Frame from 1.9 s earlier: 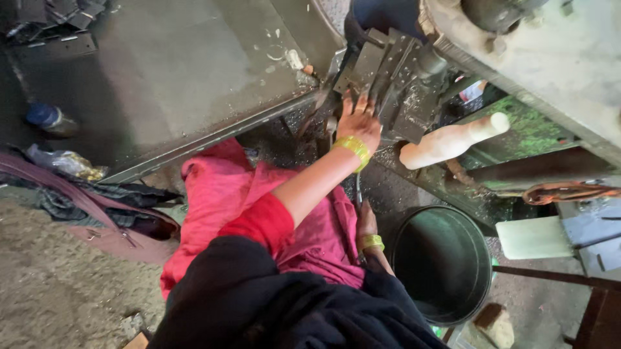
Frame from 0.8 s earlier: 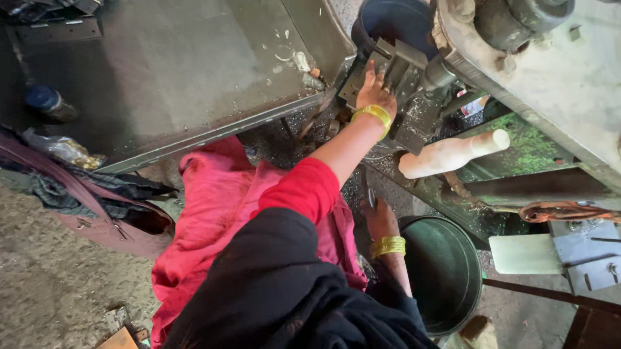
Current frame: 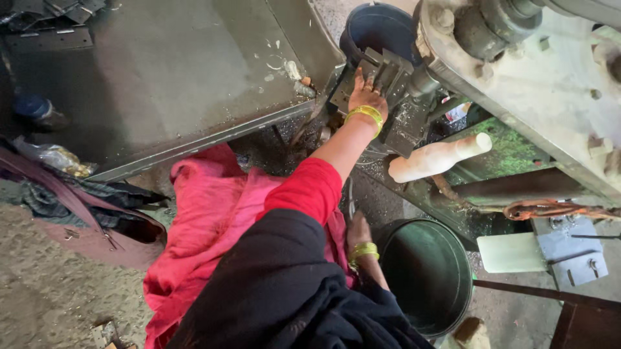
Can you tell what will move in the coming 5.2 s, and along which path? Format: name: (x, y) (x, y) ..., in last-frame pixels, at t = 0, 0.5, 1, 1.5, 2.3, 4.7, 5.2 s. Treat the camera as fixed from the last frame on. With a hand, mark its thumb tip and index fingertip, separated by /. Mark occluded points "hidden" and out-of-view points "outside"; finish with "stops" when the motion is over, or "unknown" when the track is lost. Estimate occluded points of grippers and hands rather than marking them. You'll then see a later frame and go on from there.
bent metal feed lever: (351, 202) (369, 191) (367, 178) (349, 199) (350, 201) hidden (393, 180)
steel hinge: (387, 76) (389, 89) (373, 123) (376, 112) (382, 89) hidden hidden
bunch of steel hinges: (53, 14) (53, 14) (53, 14) (53, 14) (53, 14) outside (158, 36)
left hand: (379, 109)/(379, 95) (394, 127)/(404, 119) (359, 147)/(355, 146) (359, 138)/(361, 131) (375, 118)/(375, 106) outside (170, 12)/(163, 3)
right hand: (343, 214)/(356, 211) (391, 175)/(401, 169) (371, 181)/(382, 174) (347, 207)/(347, 208) (346, 214)/(349, 208) unknown

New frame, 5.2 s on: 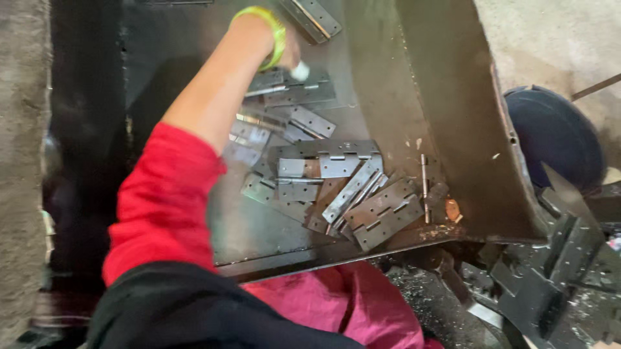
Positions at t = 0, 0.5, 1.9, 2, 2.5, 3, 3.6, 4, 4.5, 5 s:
bent metal feed lever: (508, 330) (508, 330) (468, 308) (468, 310) (456, 306) (457, 322) (412, 299) (415, 303) (414, 305) (408, 298)
steel hinge: hidden hidden (383, 166) (423, 168) (491, 183) (497, 248) (497, 244) (511, 234) (517, 215) (516, 195)
bunch of steel hinges: (281, 102) (282, 96) (278, 131) stops
left hand: (296, 64)/(291, 51) (289, 61)/(264, 37) (373, 160)/(365, 141) (411, 167)/(409, 148) (446, 201)/(478, 195) (465, 285)/(486, 269) (477, 267)/(479, 252) (490, 261)/(496, 240) (496, 235)/(484, 225) (491, 230)/(494, 212)

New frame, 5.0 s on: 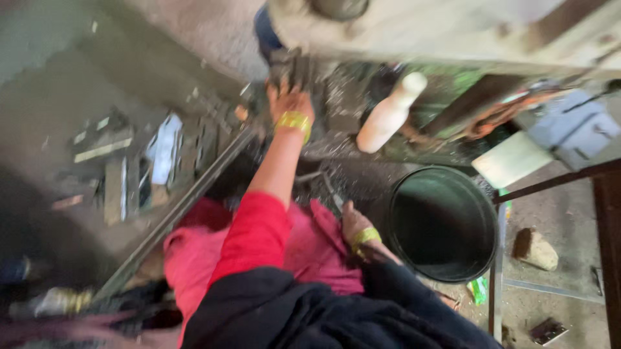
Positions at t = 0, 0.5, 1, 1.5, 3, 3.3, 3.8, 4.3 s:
bent metal feed lever: (332, 192) (324, 167) (330, 176) (336, 193) (337, 190) (342, 184) (345, 185) (334, 167)
steel hinge: (299, 73) (284, 105) (302, 117) (308, 113) (311, 84) (308, 78) hidden hidden
left hand: (307, 104)/(304, 93) (294, 122)/(285, 112) (306, 140)/(306, 131) (309, 136)/(306, 129) (313, 110)/(310, 105) (312, 107)/(308, 100) (277, 125)/(278, 111) (206, 118)/(204, 107)
right hand: (342, 211)/(347, 204) (326, 177)/(334, 167) (333, 185)/(342, 175) (349, 211)/(350, 201) (349, 207)/(355, 200) (351, 207)/(358, 197) (350, 205)/(362, 188) (349, 172)/(356, 156)

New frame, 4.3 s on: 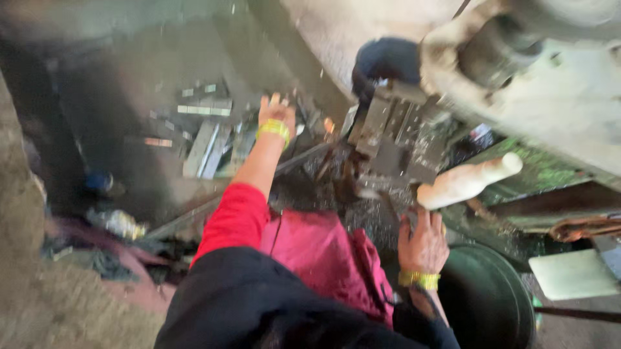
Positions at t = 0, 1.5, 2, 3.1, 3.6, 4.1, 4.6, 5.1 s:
bent metal feed lever: (390, 207) (386, 212) (383, 216) (373, 230) (372, 229) (380, 227) (375, 225) (376, 221)
steel hinge: hidden (355, 121) (380, 149) (389, 134) (392, 123) (390, 118) (390, 107) (392, 108)
left hand: (289, 117)/(290, 107) (354, 155)/(361, 144) (378, 178)/(375, 159) (379, 154)/(378, 143) (382, 143)/(384, 132) (379, 143)/(381, 132) (384, 131)/(382, 125) (387, 128)/(382, 121)
right hand: (404, 217)/(416, 206) (385, 221)/(394, 218) (382, 227)/(393, 220) (380, 249)/(386, 240) (376, 248)/(382, 239) (376, 246)/(386, 243) (373, 240)/(379, 242) (371, 238)/(380, 240)

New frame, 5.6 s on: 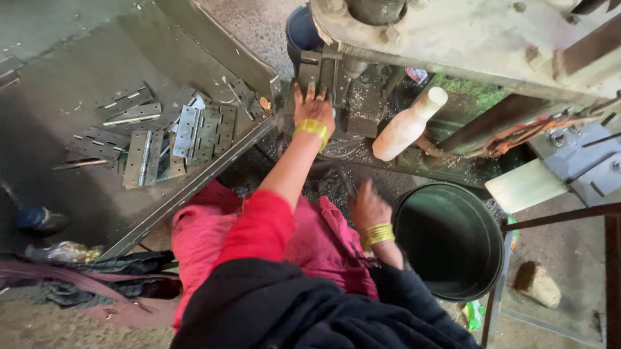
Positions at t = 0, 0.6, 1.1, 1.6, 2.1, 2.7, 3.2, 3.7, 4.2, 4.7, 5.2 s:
bent metal feed lever: (347, 184) (355, 176) (345, 192) (345, 190) (344, 193) (349, 187) (350, 190) (350, 170) (345, 169) (344, 174) (343, 174)
steel hinge: (328, 80) (344, 96) (332, 107) (332, 98) (334, 88) (332, 77) hidden hidden hidden hidden hidden
steel hinge: (193, 133) (193, 133) (193, 133) (193, 133) (193, 133) (193, 133) (193, 133) (187, 112) (292, 133) (321, 97) (315, 115)
left hand: (328, 116)/(326, 100) (350, 113)/(347, 107) (332, 134)/(326, 125) (327, 123)/(326, 122) (331, 107)/(330, 104) (330, 106)/(324, 99) (309, 114)/(312, 97) (190, 136)/(185, 132) (272, 123)/(268, 113) (304, 118)/(300, 107) (298, 120)/(292, 114)
right hand: (349, 192)/(371, 177) (365, 157)/(377, 143) (341, 203)/(351, 193) (344, 205)/(355, 202) (346, 206)/(355, 201) (346, 206)/(358, 206) (352, 206)/(359, 199) (366, 161)/(374, 154) (356, 171)/(362, 168) (349, 181)/(356, 178) (351, 180)/(358, 178)

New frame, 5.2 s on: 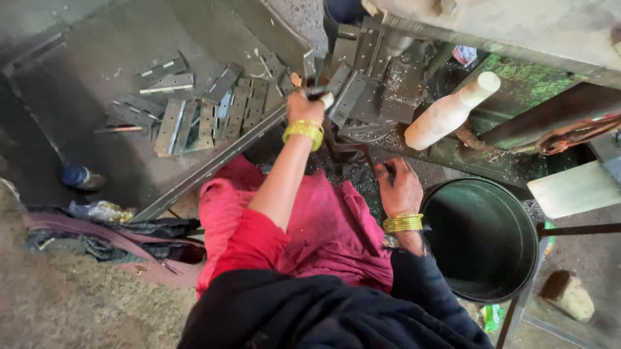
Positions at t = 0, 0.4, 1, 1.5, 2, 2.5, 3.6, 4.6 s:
bent metal feed lever: (371, 160) (371, 160) (371, 176) (375, 173) (372, 174) (369, 178) (380, 162) (373, 178)
steel hinge: (347, 95) (363, 102) (365, 88) (370, 77) (372, 63) (371, 51) (369, 90) (369, 91)
left hand: (329, 100)/(323, 93) (357, 125)/(352, 120) (357, 110)/(355, 113) (362, 98)/(361, 100) (367, 90)/(364, 87) (365, 76)/(364, 70) (365, 110)/(369, 91) (359, 112)/(361, 103)
right hand: (379, 167)/(385, 165) (377, 168)/(386, 164) (370, 187)/(378, 189) (374, 190)/(381, 192) (370, 190)/(379, 196) (366, 192)/(377, 194) (399, 145)/(415, 133) (370, 191)/(378, 184)

